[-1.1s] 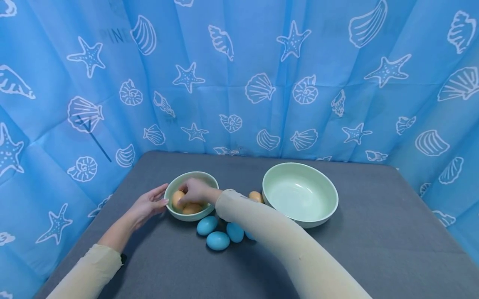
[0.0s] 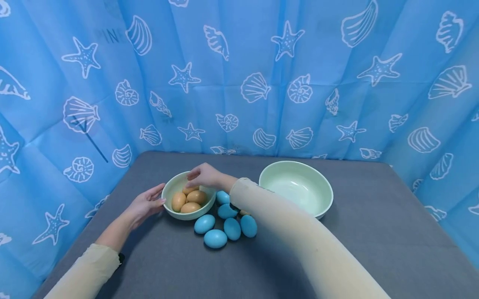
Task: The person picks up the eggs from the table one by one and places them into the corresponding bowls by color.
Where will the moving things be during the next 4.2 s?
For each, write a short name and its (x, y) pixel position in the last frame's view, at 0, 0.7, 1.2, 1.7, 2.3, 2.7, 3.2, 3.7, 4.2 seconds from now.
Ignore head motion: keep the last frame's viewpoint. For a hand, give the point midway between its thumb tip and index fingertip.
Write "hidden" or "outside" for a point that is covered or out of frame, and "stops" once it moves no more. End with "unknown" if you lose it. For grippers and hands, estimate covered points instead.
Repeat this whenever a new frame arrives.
brown egg: (244, 213) (244, 213) (244, 213) (244, 213) (245, 206) (246, 206) (245, 204) (244, 198) (233, 189)
right hand: (190, 181) (220, 171) (236, 188) (243, 200) (246, 205) (247, 207) (246, 204) (246, 197) (237, 188)

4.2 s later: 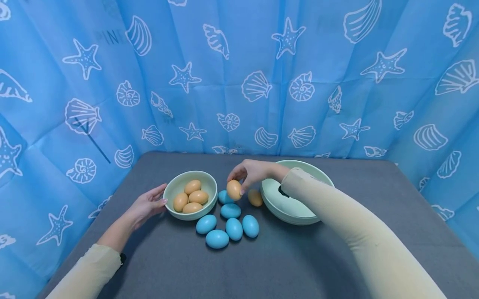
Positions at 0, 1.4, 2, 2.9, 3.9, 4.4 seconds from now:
brown egg: (234, 189) (205, 188) (203, 197) stops
right hand: (238, 188) (208, 186) (206, 196) (211, 186) (247, 194) (253, 199)

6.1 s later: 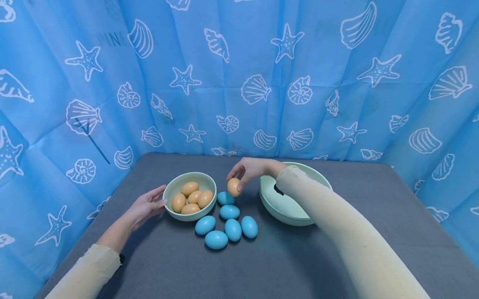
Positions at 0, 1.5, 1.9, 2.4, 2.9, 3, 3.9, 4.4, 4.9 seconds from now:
brown egg: (234, 187) (201, 188) (192, 194) (190, 195) (186, 196) stops
left hand: (172, 193) (172, 193) (171, 193) (171, 193) (171, 193) (171, 194) (165, 190) (175, 181) (185, 187)
right hand: (236, 185) (203, 184) (194, 191) (192, 193) (194, 188) (196, 186) (257, 156) (304, 156) (325, 171)

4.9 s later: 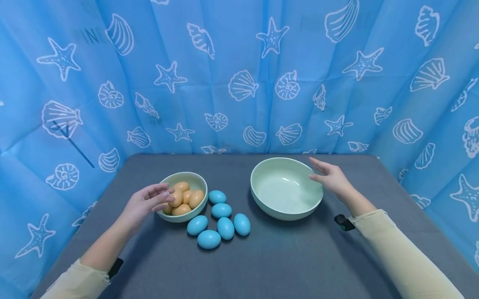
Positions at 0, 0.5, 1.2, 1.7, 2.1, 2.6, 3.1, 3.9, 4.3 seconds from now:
blue egg: (198, 225) (198, 225) (198, 225) (198, 225) (196, 226) (193, 224) (199, 209) (226, 190) (238, 184)
left hand: (174, 188) (180, 225) (191, 230) (197, 228) (196, 228) (194, 226) (202, 209) (226, 191) (238, 184)

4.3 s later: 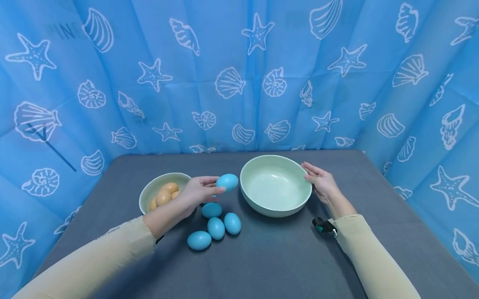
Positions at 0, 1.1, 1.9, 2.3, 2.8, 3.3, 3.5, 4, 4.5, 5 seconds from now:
blue egg: (227, 183) (255, 173) (271, 174) (276, 181) (276, 190) (276, 190) (275, 190) (275, 191) (274, 191) (272, 184)
left hand: (227, 183) (255, 175) (274, 175) (280, 182) (279, 190) (279, 190) (279, 190) (278, 189) (277, 186) (266, 170)

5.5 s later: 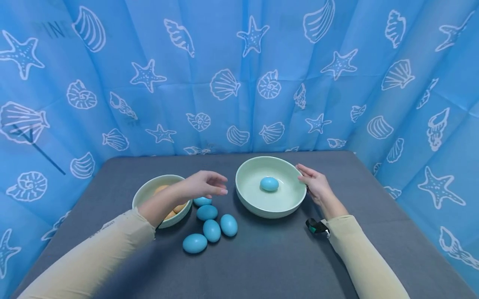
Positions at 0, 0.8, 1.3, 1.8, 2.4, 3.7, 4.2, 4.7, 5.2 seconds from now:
blue egg: (195, 243) (195, 243) (195, 243) (194, 243) (193, 240) (226, 200) (236, 194) (246, 190) (254, 187)
left hand: (231, 186) (207, 224) (203, 236) (202, 239) (200, 237) (229, 196) (239, 189) (249, 186) (257, 184)

